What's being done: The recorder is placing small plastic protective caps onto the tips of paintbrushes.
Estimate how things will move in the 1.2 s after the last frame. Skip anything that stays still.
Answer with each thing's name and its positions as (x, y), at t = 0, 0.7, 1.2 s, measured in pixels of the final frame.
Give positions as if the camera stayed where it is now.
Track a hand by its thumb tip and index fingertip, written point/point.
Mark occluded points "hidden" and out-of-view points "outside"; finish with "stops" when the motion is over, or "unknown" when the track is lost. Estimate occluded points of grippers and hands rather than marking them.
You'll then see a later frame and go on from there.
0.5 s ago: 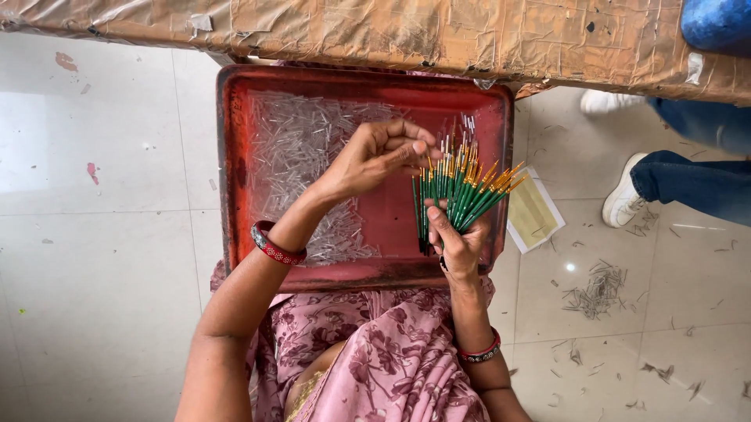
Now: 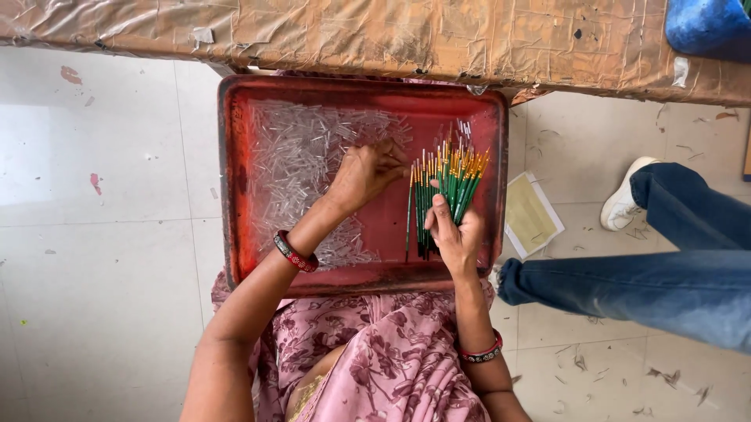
left hand: (406, 170)/(402, 157) (422, 160)/(426, 159) (410, 167)/(408, 159)
right hand: (437, 197)/(431, 185) (431, 205)/(421, 206) (435, 198)/(424, 190)

